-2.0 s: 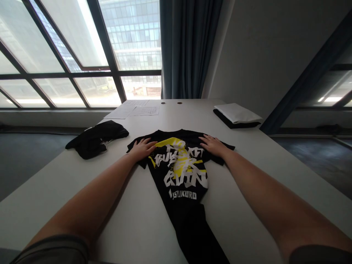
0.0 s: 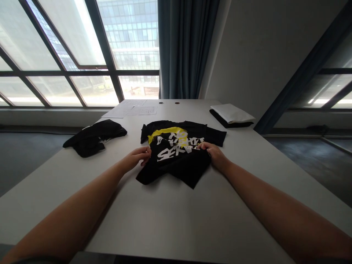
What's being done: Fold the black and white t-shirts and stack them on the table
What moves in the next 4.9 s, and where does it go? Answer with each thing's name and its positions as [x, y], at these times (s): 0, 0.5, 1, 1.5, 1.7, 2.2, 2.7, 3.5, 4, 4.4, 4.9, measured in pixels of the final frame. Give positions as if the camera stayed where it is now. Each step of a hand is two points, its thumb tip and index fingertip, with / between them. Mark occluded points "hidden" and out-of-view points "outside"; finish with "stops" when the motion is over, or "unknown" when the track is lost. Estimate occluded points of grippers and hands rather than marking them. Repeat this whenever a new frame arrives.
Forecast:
black t-shirt with yellow and white print: [177, 152] [178, 157] [173, 164] [172, 163] [173, 162] [173, 161] [173, 159] [180, 158] [179, 159] [179, 156] [178, 149]
left hand: [150, 154]/[148, 157] [157, 166]/[153, 168] [152, 162]/[148, 160] [155, 161]/[154, 151] [154, 161]/[153, 151] [152, 158]/[153, 149] [143, 135]/[145, 131] [139, 128]/[142, 130] [155, 132]/[152, 132] [154, 129]/[150, 125] [155, 128]/[154, 124]
right hand: [204, 150]/[204, 151] [196, 156]/[198, 150] [201, 163]/[195, 161] [198, 164]/[193, 162] [208, 161]/[209, 166] [208, 152]/[207, 152] [210, 138]/[209, 136] [210, 132]/[213, 130] [203, 135]/[204, 130] [200, 130]/[202, 126] [204, 126]/[202, 124]

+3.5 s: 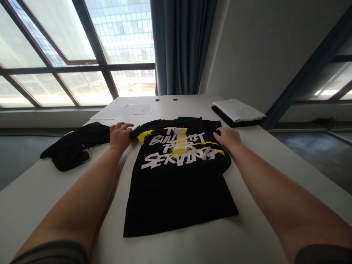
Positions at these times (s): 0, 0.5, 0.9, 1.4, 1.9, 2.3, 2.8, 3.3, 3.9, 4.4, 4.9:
black t-shirt with yellow and white print: [179, 165] [178, 166] [178, 161] [176, 154] [177, 153] [178, 152] [179, 159] [177, 159] [179, 169] [178, 174] [178, 176]
left hand: [130, 133]/[135, 134] [150, 136]/[146, 135] [148, 131]/[145, 126] [149, 131]/[149, 126] [145, 197]/[149, 191] [138, 171]/[142, 169] [137, 172]/[140, 173] [135, 174]/[142, 168] [122, 172]/[124, 171] [145, 185]/[153, 170] [165, 216]/[177, 194]
right hand: [213, 133]/[216, 131] [205, 137]/[206, 131] [202, 131]/[203, 126] [206, 127]/[204, 124] [212, 189]/[209, 181] [224, 171]/[222, 168] [238, 171]/[237, 173] [215, 177]/[212, 176] [266, 178]/[255, 183] [221, 172]/[215, 165] [204, 186]/[200, 166]

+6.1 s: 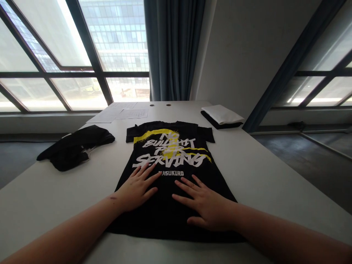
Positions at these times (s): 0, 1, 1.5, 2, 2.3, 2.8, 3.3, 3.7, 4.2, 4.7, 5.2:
black t-shirt with yellow and white print: [172, 172] [168, 187] [167, 183] [168, 183] [167, 180] stops
left hand: [156, 188]/[162, 173] [158, 180]/[157, 169] [163, 155]/[161, 147] [164, 154]/[162, 145] [157, 148]/[153, 142] [138, 141]/[133, 137] [131, 141]/[125, 138] [131, 140]/[125, 137] [131, 141]/[127, 138] [128, 148]/[127, 142] [130, 148]/[130, 143]
right hand: [187, 224]/[171, 195] [188, 175]/[187, 164] [183, 146]/[185, 139] [162, 135]/[163, 130] [160, 131]/[162, 126] [164, 130]/[165, 127] [171, 129]/[172, 126] [189, 133]/[188, 131] [206, 139]/[208, 136] [207, 138]/[208, 138] [210, 132]/[212, 129]

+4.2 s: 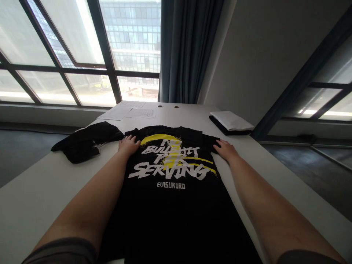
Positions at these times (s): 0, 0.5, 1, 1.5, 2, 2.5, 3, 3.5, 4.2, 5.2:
black t-shirt with yellow and white print: [172, 183] [171, 182] [173, 182] [174, 182] [174, 182] [177, 181] [179, 180] [176, 181] [173, 185] [171, 186]
left hand: [140, 140]/[136, 136] [136, 147]/[136, 141] [139, 147]/[138, 141] [139, 147]/[139, 142] [139, 147]/[139, 142] [142, 148]/[141, 141] [146, 148]/[148, 139] [148, 150]/[150, 144] [159, 152]/[161, 150] [155, 140]/[153, 142]
right hand: [214, 145]/[216, 141] [215, 143]/[216, 143] [219, 138]/[221, 135] [206, 145]/[206, 140] [205, 145]/[202, 141] [208, 143]/[206, 140] [208, 138]/[205, 135] [188, 148]/[180, 143] [173, 170]/[159, 167] [186, 151]/[182, 151]

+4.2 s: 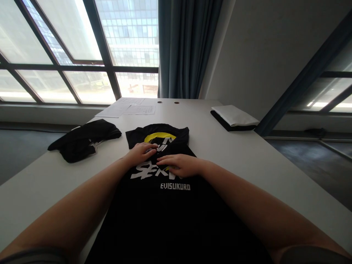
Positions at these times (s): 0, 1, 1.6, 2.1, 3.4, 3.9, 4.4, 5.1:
black t-shirt with yellow and white print: [171, 185] [168, 186] [158, 188] [151, 185] [154, 182] [156, 181] [155, 177] [161, 166]
left hand: [156, 150]/[159, 148] [150, 138]/[149, 140] [133, 131]/[131, 132] [120, 130]/[119, 131] [125, 138]/[122, 139] [141, 144]/[144, 137] [154, 164]/[160, 151] [148, 150]/[147, 141]
right hand: [170, 170]/[155, 167] [185, 149]/[181, 148] [189, 147]/[187, 145] [191, 153]/[189, 150] [208, 145]/[207, 141] [197, 151]/[196, 151] [206, 148]/[201, 149] [215, 139]/[212, 136]

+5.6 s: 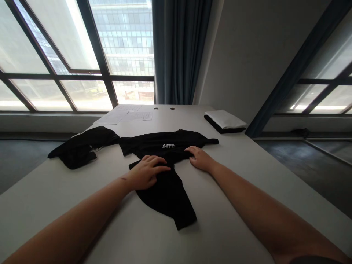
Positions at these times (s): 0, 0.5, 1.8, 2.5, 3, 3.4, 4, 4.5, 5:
black t-shirt with yellow and white print: [165, 165] [166, 160] [161, 153] [163, 155] [165, 158] [171, 164] [174, 178] [174, 179] [172, 181]
left hand: [154, 174]/[169, 167] [159, 171]/[168, 166] [157, 171]/[155, 154] [153, 160]/[151, 150] [151, 153]/[145, 153] [143, 168]/[143, 165] [144, 156]/[145, 149] [133, 147]/[130, 142] [133, 152]/[129, 153]
right hand: [191, 158]/[184, 152] [189, 149]/[186, 149] [171, 167]/[166, 160] [176, 162]/[172, 164] [201, 146]/[199, 150] [216, 154]/[220, 160] [205, 153]/[203, 150] [212, 147]/[213, 148] [212, 146]/[215, 145]

